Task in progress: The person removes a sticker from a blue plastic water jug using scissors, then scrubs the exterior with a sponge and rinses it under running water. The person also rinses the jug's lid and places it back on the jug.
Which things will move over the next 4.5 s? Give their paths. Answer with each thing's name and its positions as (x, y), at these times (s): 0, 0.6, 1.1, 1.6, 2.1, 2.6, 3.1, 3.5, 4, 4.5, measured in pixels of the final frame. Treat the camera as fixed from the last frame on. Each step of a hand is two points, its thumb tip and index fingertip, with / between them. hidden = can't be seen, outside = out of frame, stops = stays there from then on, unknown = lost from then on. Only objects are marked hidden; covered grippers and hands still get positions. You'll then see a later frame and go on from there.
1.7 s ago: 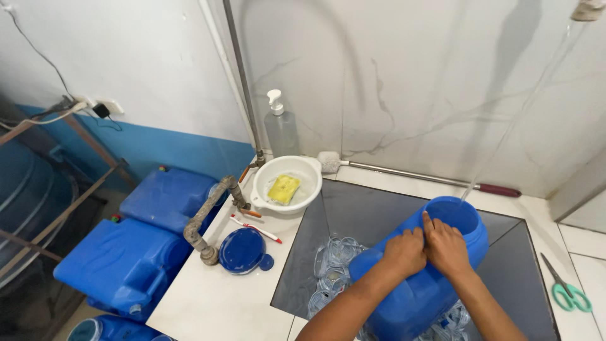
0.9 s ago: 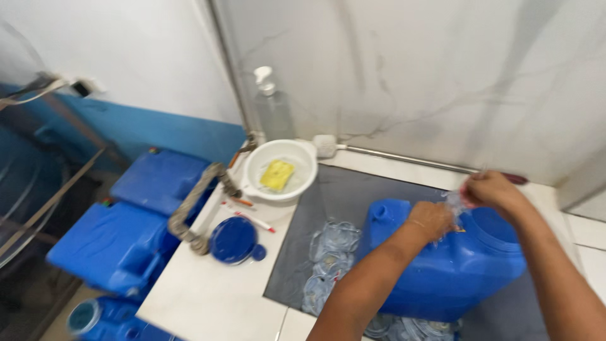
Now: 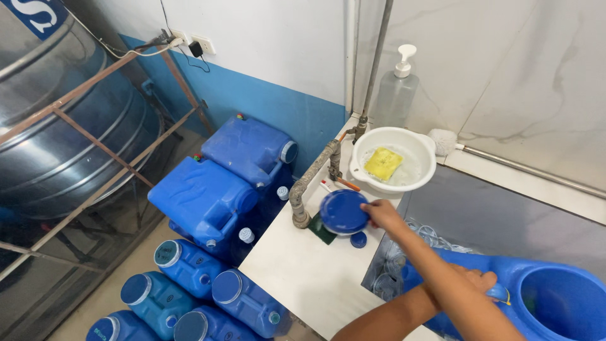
blue plastic water jug: (507, 301) (514, 310) (528, 317) (528, 325) (497, 281) (506, 291) (512, 293) (492, 276) (530, 288) (549, 300)
large round blue lid: (344, 211) (373, 222) stops
dark green scouring pad: (321, 230) (324, 225) (314, 230) (604, 212) hidden hidden hidden outside outside outside
left hand: (493, 306)/(484, 284) (506, 306)/(490, 287) (527, 311)/(512, 289) (492, 295)/(515, 266) (426, 283)/(428, 239) (411, 302)/(424, 259) (404, 298)/(419, 258) (400, 283)/(405, 247) (464, 286)/(469, 246) (562, 279)/(538, 254)
right hand: (363, 207)/(365, 214) (315, 243)/(323, 213) (332, 231)/(331, 221) outside/(605, 210) outside/(575, 263) outside/(579, 276) outside/(562, 289) (603, 314)/(548, 306) outside outside

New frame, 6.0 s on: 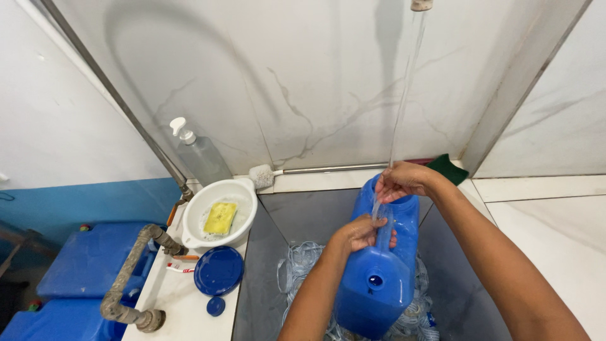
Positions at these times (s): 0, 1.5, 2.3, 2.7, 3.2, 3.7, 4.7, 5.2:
blue plastic water jug: (377, 260) (340, 217) (286, 224) (290, 229) (286, 219) (363, 224) (407, 230) (407, 239)
left hand: (385, 217)/(391, 224) (263, 259)/(283, 258) (171, 282)/(193, 276) (178, 284)/(199, 275) (169, 282)/(190, 278) (222, 223)/(233, 202) (170, 227)/(170, 224) (183, 231)/(167, 224)
right hand: (384, 179)/(379, 188) (368, 129)/(379, 108) (383, 134)/(388, 130) (381, 143)/(387, 137) (382, 129)/(391, 131) (370, 186)/(370, 185) (356, 241)/(351, 231) (365, 256)/(361, 244)

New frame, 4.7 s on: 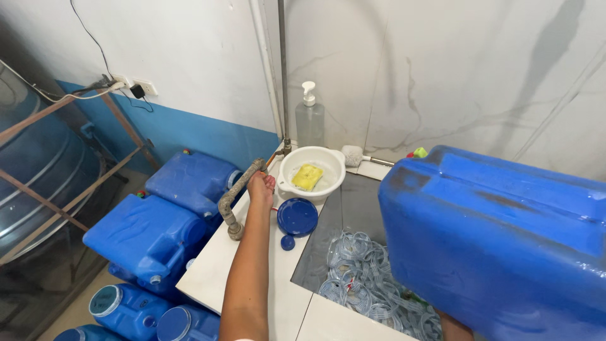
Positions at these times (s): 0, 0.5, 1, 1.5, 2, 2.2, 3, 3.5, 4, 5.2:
blue plastic water jug: (502, 242) (497, 251) (511, 254) (521, 227) (546, 249) (522, 233) (481, 291) (506, 303) (486, 291) (479, 292)
small blue screw cap: (288, 242) (288, 242) (288, 242) (288, 242) (288, 242) (302, 238) (358, 219) (474, 220) hidden hidden
left hand: (262, 172)/(262, 170) (271, 179)/(259, 169) (279, 193)/(271, 181) (332, 193)/(336, 186) (353, 207)/(348, 198) (312, 232)/(296, 214) (353, 211)/(359, 213) (473, 217)/(479, 218) (424, 225)/(421, 224) (412, 249)/(404, 240)
right hand: (444, 235)/(437, 227) (447, 252)/(443, 241) (444, 251)/(442, 238) (437, 251)/(436, 238) (428, 259)/(428, 244) (435, 266)/(437, 251) (487, 278)/(495, 255) (464, 273)/(474, 266) (454, 261)/(464, 256) (442, 262)/(450, 257)

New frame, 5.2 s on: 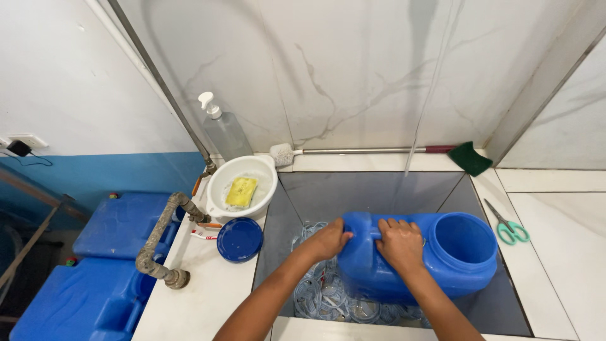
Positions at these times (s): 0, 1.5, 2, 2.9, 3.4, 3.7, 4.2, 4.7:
blue plastic water jug: (417, 256) (420, 253) (417, 252) (420, 165) (406, 185) (388, 234) (430, 278) (432, 284)
large round blue lid: (240, 239) (240, 239) (240, 239) (240, 239) (240, 239) (241, 231) (243, 238) (389, 189)
small blue screw cap: hidden hidden hidden hidden hidden (390, 187) (380, 271) (380, 288)
left hand: (351, 234)/(344, 225) (359, 254)/(354, 236) (364, 254)/(352, 242) (263, 223)/(290, 218) (262, 222)/(261, 216) (264, 234)/(224, 227) (268, 247)/(232, 231) (388, 174)/(392, 183)
right hand: (380, 237)/(385, 230) (389, 240)/(392, 235) (389, 243)/(391, 235) (484, 207)/(481, 200) (483, 207)/(484, 206) (421, 199)/(429, 196) (429, 289)/(423, 268) (407, 163)/(401, 167)

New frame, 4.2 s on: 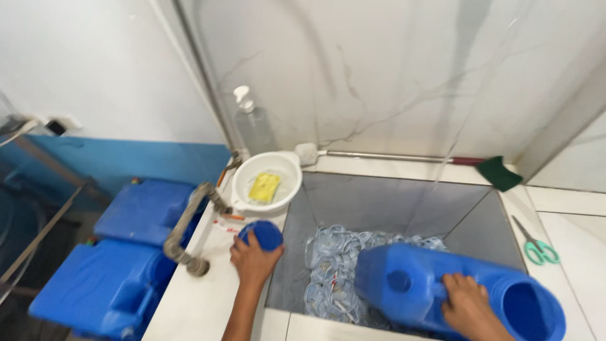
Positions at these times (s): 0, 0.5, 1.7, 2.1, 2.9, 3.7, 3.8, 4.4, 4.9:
blue plastic water jug: (450, 292) (451, 298) (451, 298) (451, 298) (451, 298) (447, 295) (445, 296) (409, 272) (424, 262)
large round blue lid: (261, 236) (411, 198) (424, 211) (418, 188) (429, 208) (432, 178) (436, 175) (434, 190) (480, 247)
small blue screw cap: (399, 280) (399, 298) (399, 298) (399, 298) (399, 298) (399, 294) (394, 292) (340, 244) (357, 242)
left hand: (286, 248)/(251, 228) (412, 183)/(413, 193) (412, 186)/(419, 190) (417, 210)/(420, 206) (430, 193)/(429, 191) (477, 324)/(467, 304) (462, 314)/(462, 299) (398, 264)/(392, 254) (416, 248)/(411, 241)
right hand: (448, 303)/(442, 281) (431, 174)/(425, 177) (430, 170)/(423, 175) (436, 169)/(429, 173) (433, 165)/(427, 172) (440, 208)/(425, 197) (436, 205)/(425, 196) (433, 186)/(436, 177) (499, 220)/(493, 218)

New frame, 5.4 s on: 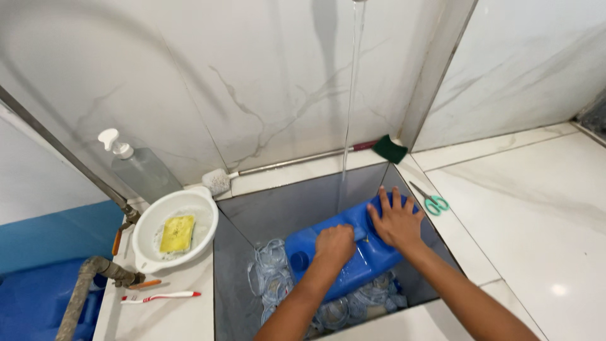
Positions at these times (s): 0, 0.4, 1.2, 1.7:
blue plastic water jug: (350, 251) (350, 247) (527, 131) (574, 89)
large round blue lid: (393, 214) (381, 203) outside outside
small blue screw cap: (299, 260) (293, 259) (440, 81) (547, 31)
left hand: (348, 240)/(346, 234) (343, 232)/(339, 229) (545, 71)/(533, 53) (464, 172)/(471, 153)
right hand: (370, 212)/(384, 193) (411, 190)/(404, 198) (429, 249)/(419, 231) (500, 164)/(485, 148)

